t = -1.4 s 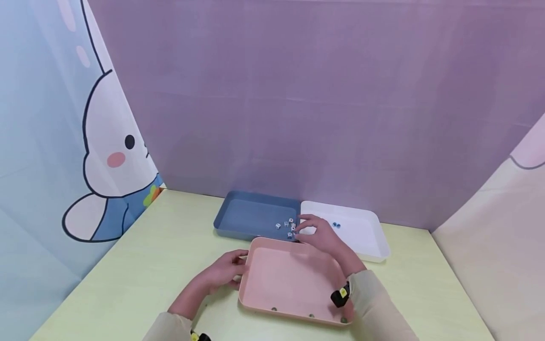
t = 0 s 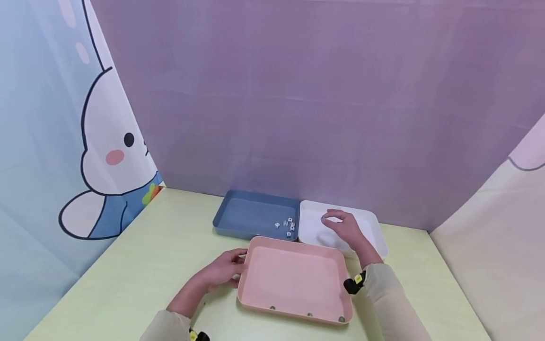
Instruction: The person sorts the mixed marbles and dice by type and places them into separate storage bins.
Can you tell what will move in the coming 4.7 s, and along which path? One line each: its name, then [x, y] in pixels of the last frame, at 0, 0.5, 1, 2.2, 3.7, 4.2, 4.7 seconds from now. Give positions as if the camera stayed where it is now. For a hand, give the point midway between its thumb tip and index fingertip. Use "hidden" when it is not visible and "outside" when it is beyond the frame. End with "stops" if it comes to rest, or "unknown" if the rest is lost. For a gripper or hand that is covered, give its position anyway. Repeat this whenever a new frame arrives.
blue glass marble: [323, 219] [324, 218] [323, 218] [301, 229] stops
green glass marble: [272, 308] [272, 308] [272, 308] [272, 308] hidden hidden [277, 294]
right hand: [322, 220] [324, 219] [323, 219] [314, 216] [273, 310] [271, 308] [281, 297]

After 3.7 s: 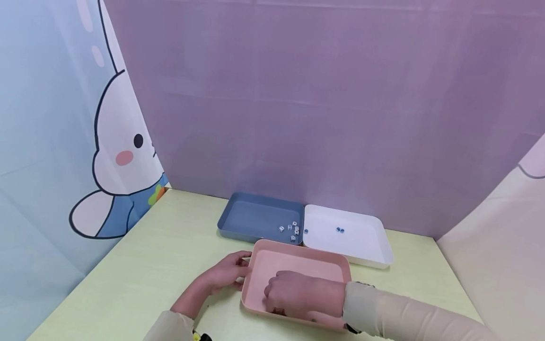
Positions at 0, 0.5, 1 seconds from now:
right hand: [278, 313] [276, 311] [286, 300]

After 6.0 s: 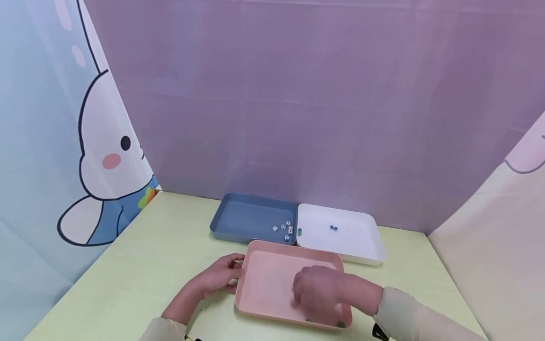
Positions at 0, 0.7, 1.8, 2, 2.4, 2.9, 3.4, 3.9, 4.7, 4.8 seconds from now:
green glass marble: [308, 320] hidden [301, 307] [304, 299] [309, 270] [325, 243] [340, 229] [350, 227] [355, 222] [357, 226]
right hand: [301, 310] [307, 321] [301, 312] [303, 301] [307, 273] [321, 247] [337, 231] [347, 227] [351, 228] [352, 228]

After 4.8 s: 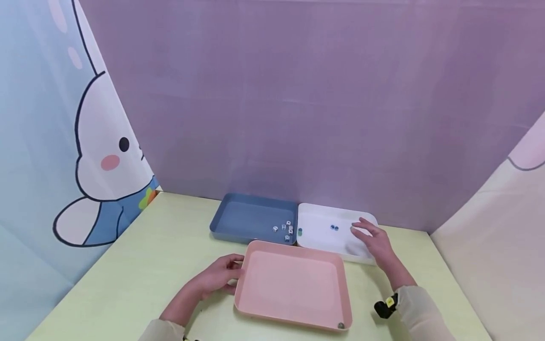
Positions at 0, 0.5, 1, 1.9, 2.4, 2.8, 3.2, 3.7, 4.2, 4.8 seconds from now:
green glass marble: [355, 234] [368, 265] [368, 265] [368, 265] [368, 265] [368, 265] [368, 265] [368, 265] [368, 265] hidden
green glass marble: [341, 325] [341, 325] [341, 325] hidden hidden hidden hidden hidden hidden [326, 245]
right hand: [352, 228] [350, 230] [328, 243] [322, 318] [324, 315] [329, 314] [328, 313] [333, 314] [334, 297] [324, 249]

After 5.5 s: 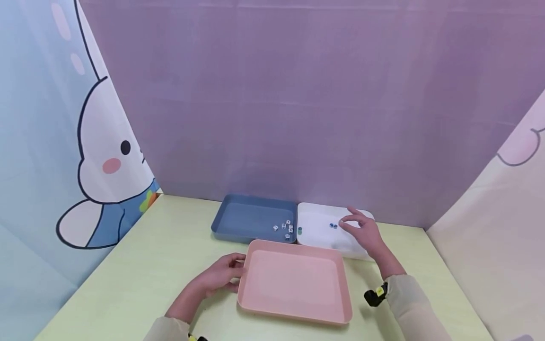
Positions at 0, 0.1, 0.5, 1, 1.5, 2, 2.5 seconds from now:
green glass marble: [341, 222] [342, 222] [348, 220] [347, 220] [347, 220] [348, 237] hidden
right hand: [339, 223] [340, 223] [346, 221] [347, 220] [346, 221] [349, 221] [352, 220]

